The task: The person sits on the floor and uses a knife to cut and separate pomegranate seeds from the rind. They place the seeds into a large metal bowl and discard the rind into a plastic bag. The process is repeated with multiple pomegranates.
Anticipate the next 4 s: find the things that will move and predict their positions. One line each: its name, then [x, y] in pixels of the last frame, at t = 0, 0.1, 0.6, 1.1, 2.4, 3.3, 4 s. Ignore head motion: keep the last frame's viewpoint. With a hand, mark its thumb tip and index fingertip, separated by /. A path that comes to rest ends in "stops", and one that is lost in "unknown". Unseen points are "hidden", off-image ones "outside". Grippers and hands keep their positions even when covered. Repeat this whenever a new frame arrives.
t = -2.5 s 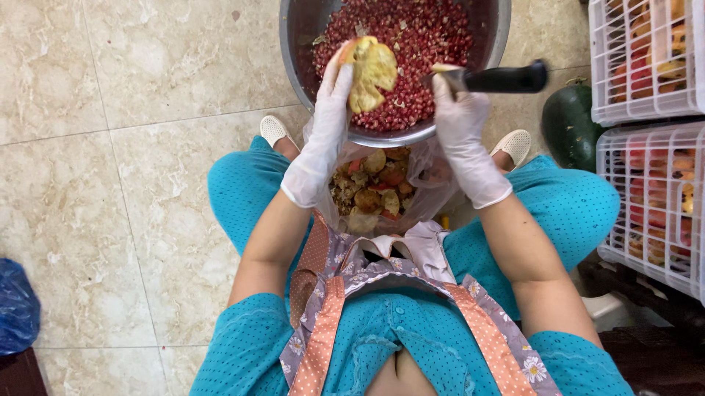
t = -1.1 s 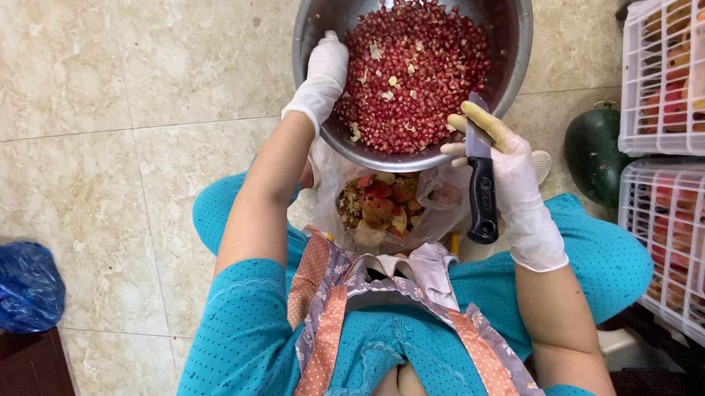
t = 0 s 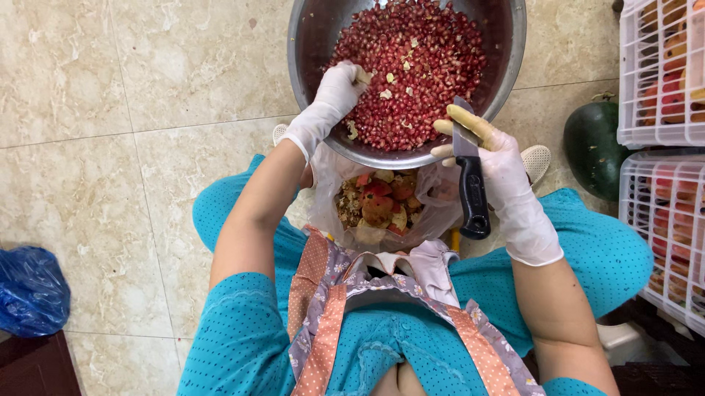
black-handled knife: [469, 167] [471, 165] [472, 164] [473, 164] [480, 137] [444, 120] [478, 133]
bunch of pale pith bits: [362, 77] [358, 70] [352, 78] [349, 57] [363, 94] [379, 139] hidden
left hand: [362, 83]/[368, 76] [362, 74]/[365, 71] [356, 72]/[355, 70] [355, 59]/[356, 59] [369, 99]/[370, 94] [376, 135]/[381, 132] [386, 98]/[392, 82]
right hand: [458, 141]/[452, 110] [460, 139]/[454, 107] [461, 138]/[456, 104] [458, 138]/[454, 106] [473, 128]/[473, 75] [424, 114]/[453, 65] [467, 117]/[471, 93]

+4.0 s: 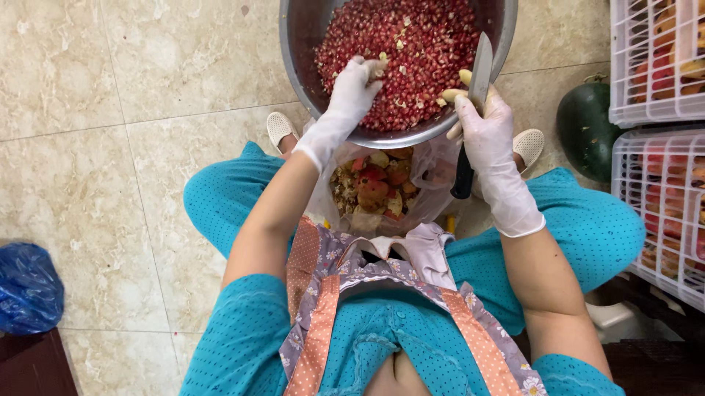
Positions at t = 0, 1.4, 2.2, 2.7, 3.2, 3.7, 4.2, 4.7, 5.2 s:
black-handled knife: [473, 114] [470, 113] [474, 116] [475, 120] [476, 120] [473, 121] [473, 123] stops
left hand: [380, 83]/[386, 67] [366, 62]/[366, 66] [394, 122]/[409, 109] [362, 67]/[371, 61] [360, 81]/[358, 80] [368, 64]/[368, 58] [397, 42]/[399, 32] [382, 22]/[391, 14] [388, 21]/[393, 16]
right hand: [461, 98]/[465, 74] [460, 96]/[455, 77] [464, 97]/[458, 81] [464, 104]/[460, 86] [466, 105]/[461, 87] [463, 105]/[457, 88] [463, 107]/[457, 92] stops

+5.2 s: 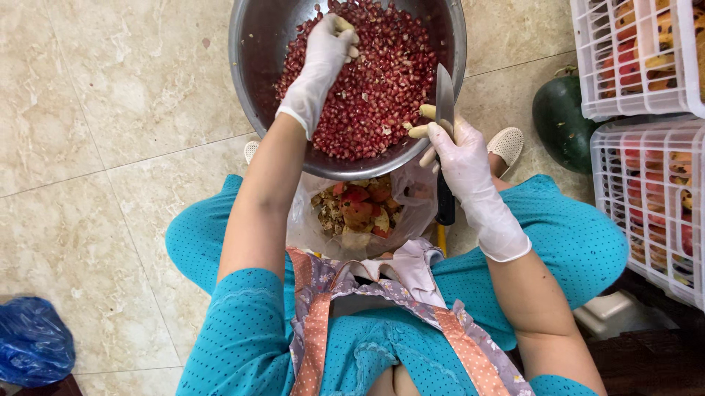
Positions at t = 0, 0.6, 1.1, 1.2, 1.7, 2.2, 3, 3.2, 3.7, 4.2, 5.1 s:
black-handled knife: [444, 141] [442, 143] [440, 142] [440, 143] [440, 141] [441, 142] [477, 158] [456, 189] [493, 163] [497, 157] [484, 153]
left hand: [351, 36]/[356, 30] [335, 48]/[342, 50] [353, 50]/[355, 51] [353, 49]/[355, 49] [368, 53]/[367, 47] [367, 92]/[370, 81] [341, 210]/[339, 199] [361, 165]/[364, 157] [383, 98]/[385, 99] [392, 68]/[391, 66] [386, 57]/[386, 48]
right hand: [433, 126]/[426, 109] [430, 127]/[423, 110] [428, 126]/[421, 110] [427, 126]/[420, 110] [428, 126]/[420, 110] [428, 122]/[421, 106] [460, 130]/[474, 130] [439, 168]/[448, 167] [474, 143]/[487, 127] [480, 135]/[481, 116] [468, 133]/[463, 118]

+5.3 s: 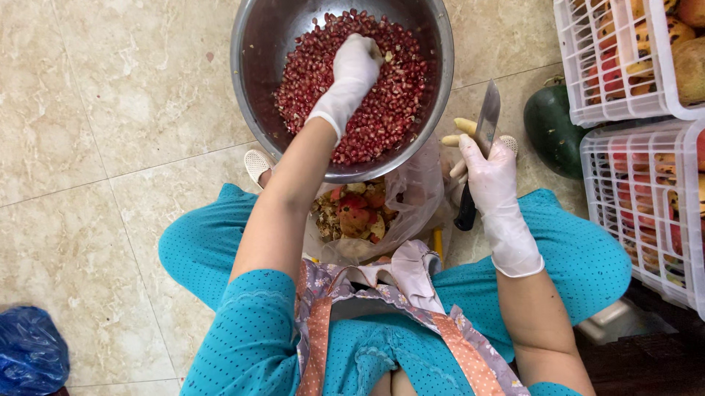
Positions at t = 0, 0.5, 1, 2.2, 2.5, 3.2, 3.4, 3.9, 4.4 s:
black-handled knife: [478, 154] [476, 156] [471, 152] [398, 73] [383, 95] stops
left hand: [378, 60]/[378, 61] [373, 48]/[380, 46] [381, 40]/[383, 46] [367, 123]/[368, 92] [319, 84]/[312, 59] [296, 127]/[282, 115] [296, 127]/[279, 111] [330, 122]/[336, 115] [352, 83]/[349, 72]
right hand: [464, 139]/[457, 126] [460, 143]/[453, 128] [455, 136]/[446, 121] [405, 87]/[412, 82] [394, 190]/[387, 187] [361, 108]/[341, 100] [383, 65]/[380, 58] [387, 58]/[378, 57] [397, 46]/[395, 42]

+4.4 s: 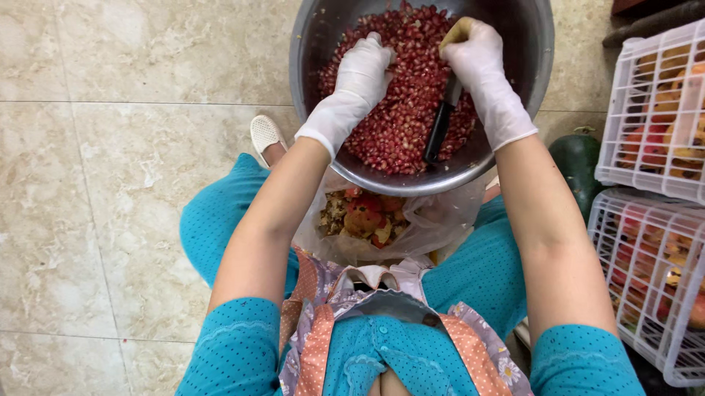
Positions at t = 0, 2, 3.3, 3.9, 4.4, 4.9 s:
black-handled knife: [447, 107] [447, 107] [447, 107] [447, 107] [447, 107] [441, 91]
orange-yellow pomegranate: hidden hidden hidden [616, 270] [462, 146] [353, 88]
left hand: [387, 74]/[387, 60] [364, 199]/[372, 185] [400, 183]/[408, 173] [412, 183]/[423, 169] [423, 196]/[446, 96] [351, 99]/[348, 56]

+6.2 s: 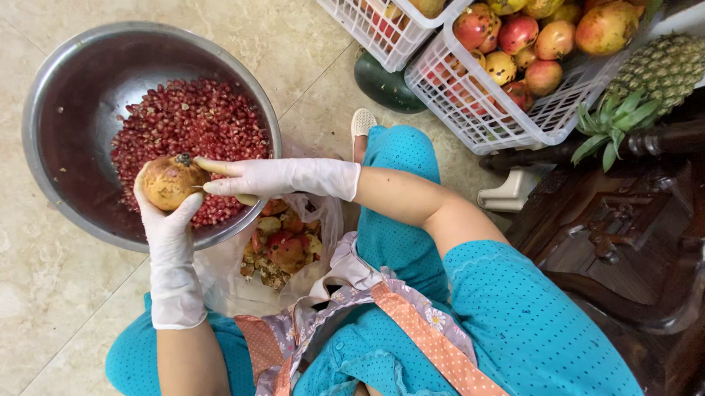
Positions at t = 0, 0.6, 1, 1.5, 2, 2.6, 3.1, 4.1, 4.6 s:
black-handled knife: hidden hidden hidden hidden hidden [281, 179] [275, 149] [283, 189] [258, 176]
orange-yellow pomegranate: [174, 183] [178, 186] [202, 174] [207, 184] [212, 183] [223, 168] [195, 172] [204, 160] [205, 161]
round pomegranate crown cap: hidden hidden hidden hidden hidden [213, 142] [218, 109] hidden hidden
left hand: [201, 198]/[151, 163] [196, 198]/[149, 167] [159, 177]/[200, 155] [165, 178]/[201, 161] [198, 177]/[196, 159] [201, 165]/[204, 154] [197, 188]/[169, 154] [192, 163]/[178, 141] [180, 151]/[191, 142]
right hand: [211, 190]/[201, 160] [219, 188]/[203, 161] [237, 174]/[212, 151] [247, 179]/[223, 153] [250, 180]/[228, 151] [236, 147]/[229, 144] [245, 103]/[267, 133] [247, 180]/[231, 152] [246, 178]/[223, 134]

